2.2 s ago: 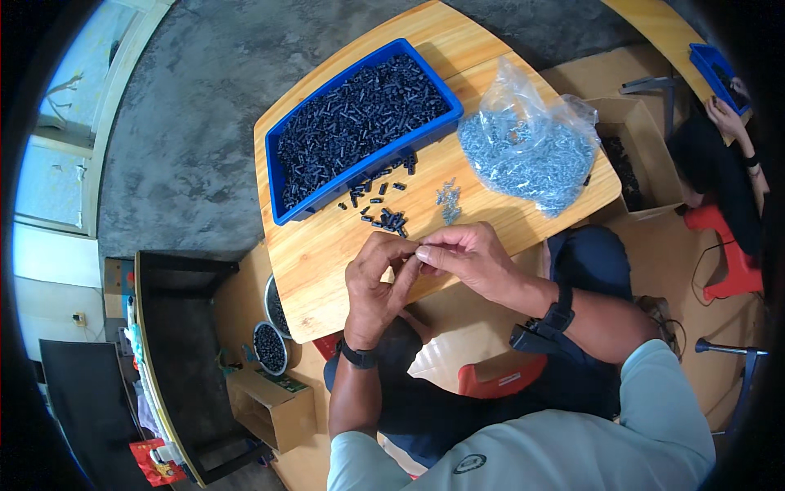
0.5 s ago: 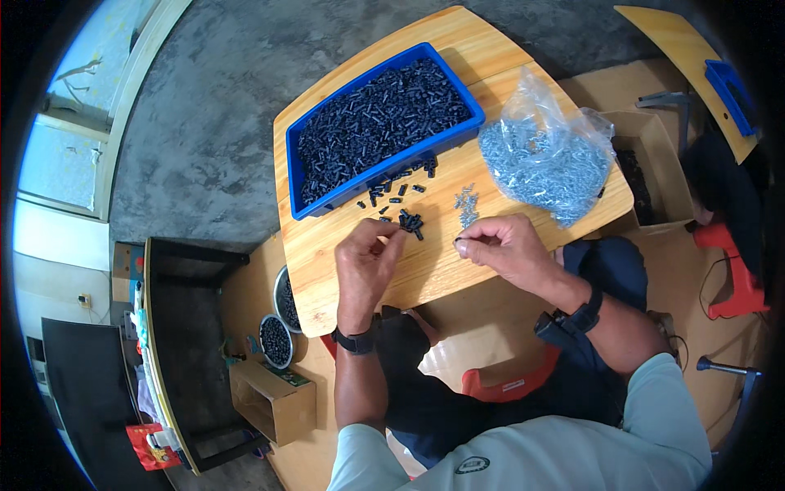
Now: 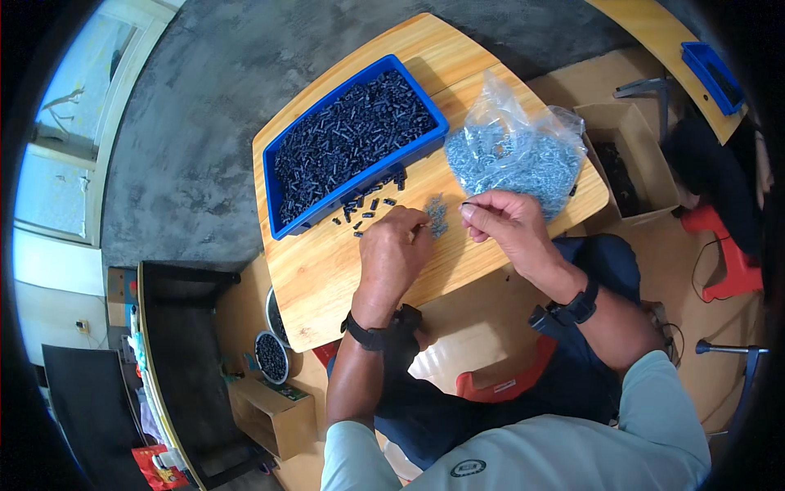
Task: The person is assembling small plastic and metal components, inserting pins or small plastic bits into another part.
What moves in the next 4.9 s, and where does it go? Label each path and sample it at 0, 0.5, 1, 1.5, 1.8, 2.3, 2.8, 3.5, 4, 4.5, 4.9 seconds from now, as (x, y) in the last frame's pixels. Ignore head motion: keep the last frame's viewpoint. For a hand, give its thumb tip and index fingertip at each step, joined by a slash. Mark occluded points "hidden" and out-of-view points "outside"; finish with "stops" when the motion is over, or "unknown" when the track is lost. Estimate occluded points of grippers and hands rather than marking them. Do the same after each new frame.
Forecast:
black plastic sleeve: (465, 204) (461, 210) (459, 213) (459, 215) (459, 218) (443, 244) (440, 252) (442, 259) stops
small silver metal pin: hidden hidden hidden hidden hidden (432, 245) (434, 251) (438, 261) hidden hidden hidden
left hand: (424, 228)/(424, 220) (422, 223)/(423, 212) (411, 224)/(413, 217) (446, 261)/(447, 254) (445, 258)/(448, 249) (427, 247)/(425, 247) (431, 255)/(432, 254) (429, 262)/(434, 257) (433, 273)/(431, 266) (434, 283)/(435, 267) (436, 275)/(434, 267)
right hand: (466, 211)/(460, 213) (461, 217)/(456, 217) (461, 221)/(455, 222) (460, 222)/(456, 224) (459, 226)/(455, 226) (446, 252)/(442, 245) (445, 260)/(442, 248) (448, 265)/(448, 255) (447, 274)/(447, 266) (446, 285)/(445, 277) (448, 283)/(445, 274)

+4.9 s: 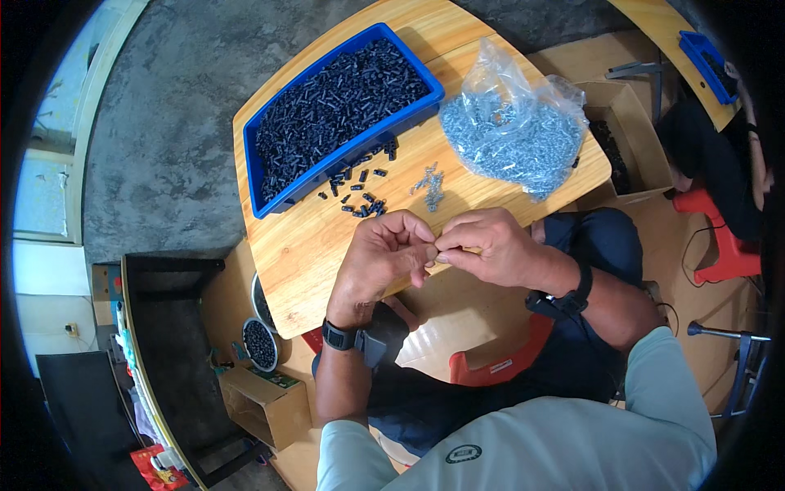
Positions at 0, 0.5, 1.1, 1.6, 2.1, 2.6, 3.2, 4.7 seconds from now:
black plastic sleeve: (434, 234) (433, 231) (435, 233) (437, 234) (441, 231) (431, 231) (428, 233) (425, 248)
small black plastic cap: hidden hidden hidden hidden hidden hidden (322, 195) (417, 234)
left hand: (433, 250)/(431, 241) (430, 241)/(429, 227) (427, 236)/(431, 232) (429, 238)/(433, 235) (446, 240)/(444, 223) (308, 205)/(309, 196) (319, 201)/(318, 191) (415, 241)/(420, 231)
right hand: (446, 258)/(442, 248) (441, 239)/(432, 231) (441, 242)/(438, 232) (443, 239)/(440, 233) (447, 229)/(443, 226) (435, 238)/(430, 233) (433, 239)/(428, 235) (433, 253)/(425, 245)

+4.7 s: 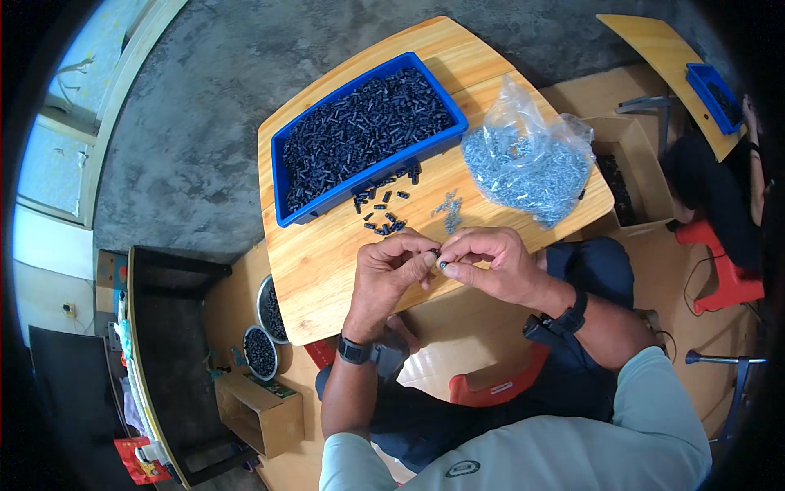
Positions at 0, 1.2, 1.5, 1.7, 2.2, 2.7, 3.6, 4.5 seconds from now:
left hand: (433, 259)/(438, 250) (435, 259)/(432, 257) (437, 261)/(436, 258) (438, 259)/(438, 248) (454, 264)/(444, 239) (451, 268)/(445, 249) (455, 280)/(445, 261) (460, 275)/(446, 261)
right hand: (450, 270)/(443, 263) (451, 262)/(446, 250) (450, 264)/(444, 253) (449, 262)/(443, 252) (454, 251)/(444, 253) (450, 258)/(444, 258) (448, 272)/(444, 284) (446, 269)/(442, 278)

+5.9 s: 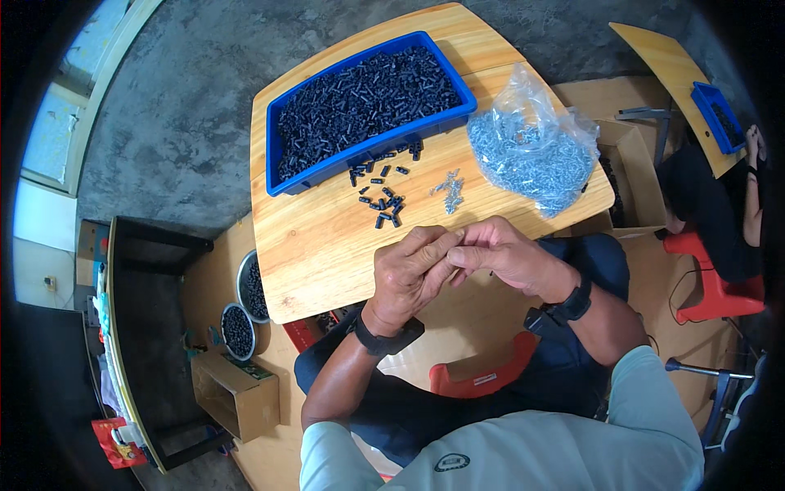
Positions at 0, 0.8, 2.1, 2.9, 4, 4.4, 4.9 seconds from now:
left hand: (461, 257)/(458, 235) (457, 258)/(462, 253) (447, 259)/(470, 260) (451, 252)/(471, 244) (451, 245)/(449, 229) (448, 246)/(444, 239) (253, 312)/(254, 309)
right hand: (453, 255)/(436, 259) (433, 288)/(431, 286) (449, 291)/(429, 282) (443, 281)/(426, 281) (457, 213)/(424, 225) (452, 220)/(422, 236) (455, 216)/(425, 238)

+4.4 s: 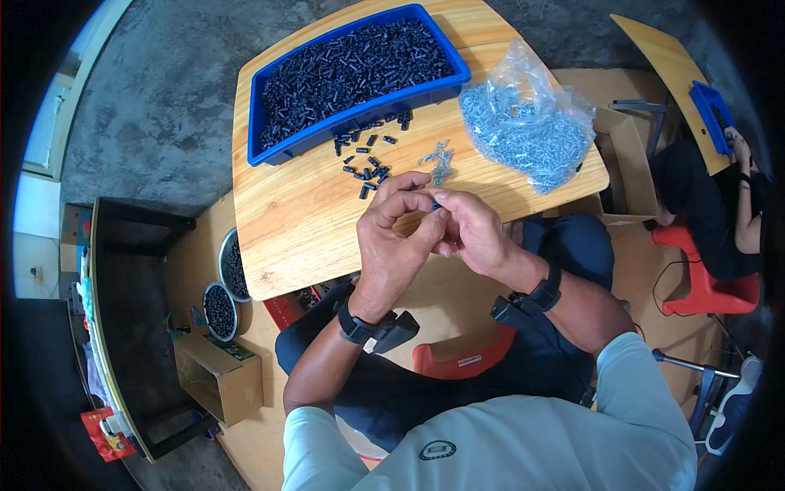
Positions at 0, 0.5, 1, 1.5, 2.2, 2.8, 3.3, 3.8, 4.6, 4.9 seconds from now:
black plastic sleeve: hidden hidden hidden (352, 173) (375, 197) (420, 196) (436, 212) (458, 212) (466, 194) (464, 196)
left hand: (438, 217)/(434, 209) (233, 286)/(234, 283) (247, 264)/(250, 264) (346, 177)/(349, 166) (373, 202)/(370, 195) (419, 205)/(413, 195) (439, 225)/(436, 206) (453, 223)/(451, 200) (415, 165)/(412, 159) (414, 172)/(411, 171)
right hand: (443, 190)/(412, 206) (447, 186)/(414, 208) (421, 213)/(424, 234) (421, 221)/(419, 241) (409, 220)/(401, 210) (433, 198)/(419, 193) (442, 211)/(433, 222) (463, 221)/(459, 222) (469, 205)/(467, 194) (468, 206)/(468, 193)

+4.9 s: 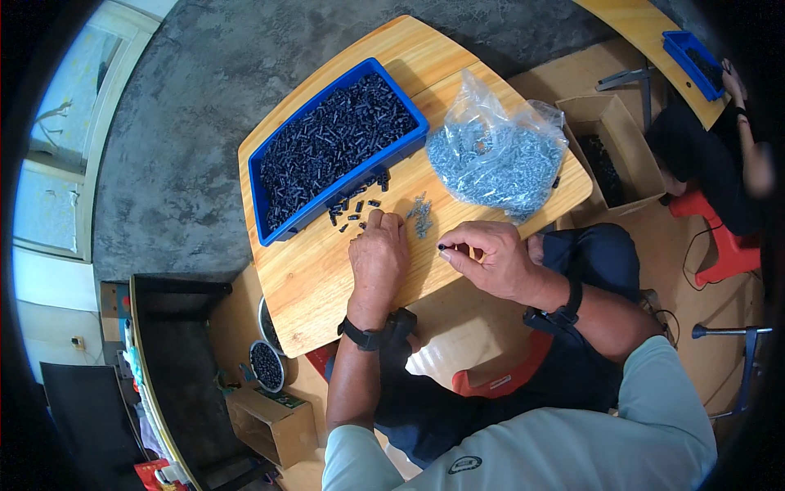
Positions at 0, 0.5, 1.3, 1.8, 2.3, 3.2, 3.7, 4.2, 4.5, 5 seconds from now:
black plastic sleeve: (442, 247) (436, 298) (446, 291) (440, 288) (437, 286) (442, 275) (430, 270) (419, 264) stops
small black plastic cap: hidden hidden hidden hidden hidden hidden hidden (344, 228) (342, 227) (409, 268)
left hand: (400, 228)/(398, 228) (426, 277)/(424, 273) (433, 292)/(434, 287) (427, 283)/(426, 278) (430, 290)/(427, 282) (443, 289)/(437, 272) (433, 287)/(424, 268) (341, 235)/(338, 227) (341, 233)/(337, 229) (402, 271)/(402, 263)
right hand: (447, 255)/(445, 243) (439, 307)/(440, 308) (448, 299)/(444, 295) (444, 296)/(440, 284) (444, 292)/(442, 282) (445, 280)/(440, 276) (434, 280)/(430, 279) (420, 271)/(418, 270) stops

